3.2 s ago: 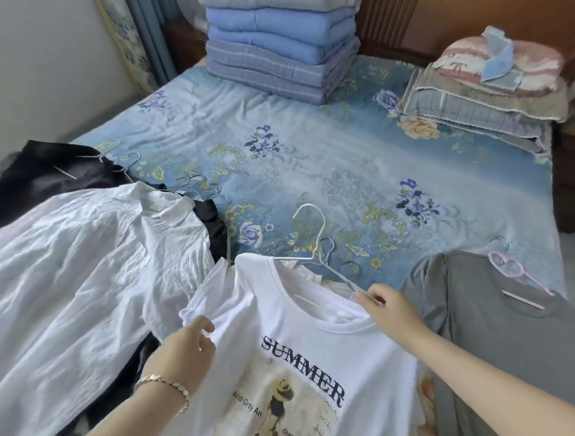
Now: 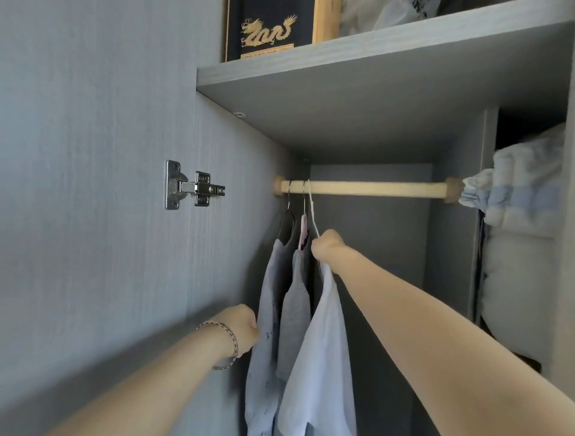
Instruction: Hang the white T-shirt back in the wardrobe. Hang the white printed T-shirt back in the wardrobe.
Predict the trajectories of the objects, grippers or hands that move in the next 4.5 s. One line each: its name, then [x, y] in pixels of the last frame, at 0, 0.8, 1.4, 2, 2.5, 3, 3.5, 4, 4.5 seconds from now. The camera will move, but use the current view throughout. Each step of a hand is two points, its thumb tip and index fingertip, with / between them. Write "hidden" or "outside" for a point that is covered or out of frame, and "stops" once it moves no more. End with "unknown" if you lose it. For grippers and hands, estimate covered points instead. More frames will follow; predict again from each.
white T-shirt with SUMMER print: [319, 364] [282, 369] stops
left hand: [245, 330]/[252, 341] [271, 382]/[265, 399] unknown
right hand: [314, 244]/[313, 249] [354, 346]/[346, 360] unknown

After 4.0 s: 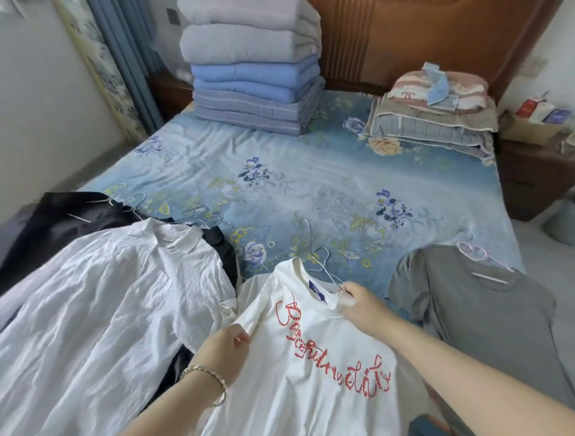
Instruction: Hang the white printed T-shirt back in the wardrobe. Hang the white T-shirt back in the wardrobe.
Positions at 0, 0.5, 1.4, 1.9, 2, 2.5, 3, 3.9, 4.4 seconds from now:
white T-shirt with red script: [314, 364] outside hidden hidden hidden hidden hidden hidden hidden

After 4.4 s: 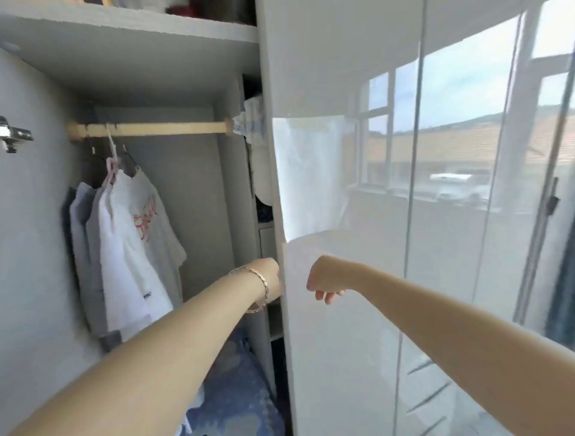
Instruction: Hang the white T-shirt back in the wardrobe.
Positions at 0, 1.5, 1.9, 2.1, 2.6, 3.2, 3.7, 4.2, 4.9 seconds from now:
white T-shirt with dark lettering: hidden hidden hidden hidden hidden hidden hidden outside [253, 321]

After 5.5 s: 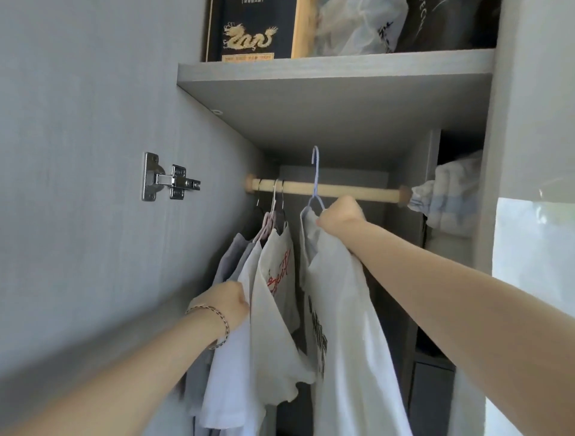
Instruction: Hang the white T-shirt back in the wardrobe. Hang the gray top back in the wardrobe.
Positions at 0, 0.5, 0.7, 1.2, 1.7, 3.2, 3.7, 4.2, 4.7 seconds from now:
white T-shirt with dark lettering: [346, 333] [300, 342] [294, 344] [277, 404] stops
left hand: [238, 295]/[242, 307] [217, 293]/[222, 303] [215, 295]/[220, 304] [243, 331]/[243, 341] unknown
right hand: [323, 217]/[326, 218] [288, 241]/[289, 243] [274, 251]/[289, 242] [318, 403]/[330, 401] unknown

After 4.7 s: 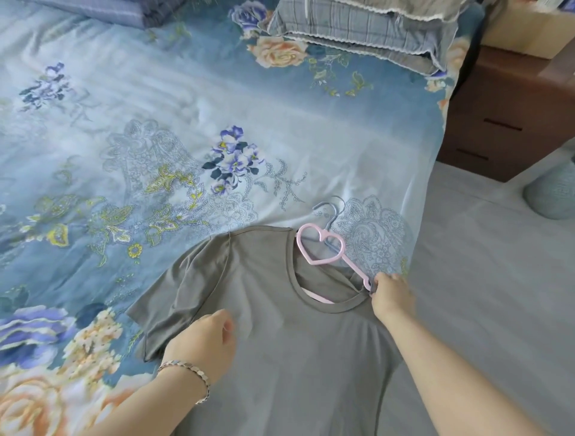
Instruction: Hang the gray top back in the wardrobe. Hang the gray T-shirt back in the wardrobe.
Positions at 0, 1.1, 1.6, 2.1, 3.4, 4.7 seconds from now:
gray top on pink heart hanger: [287, 346] outside hidden hidden hidden hidden

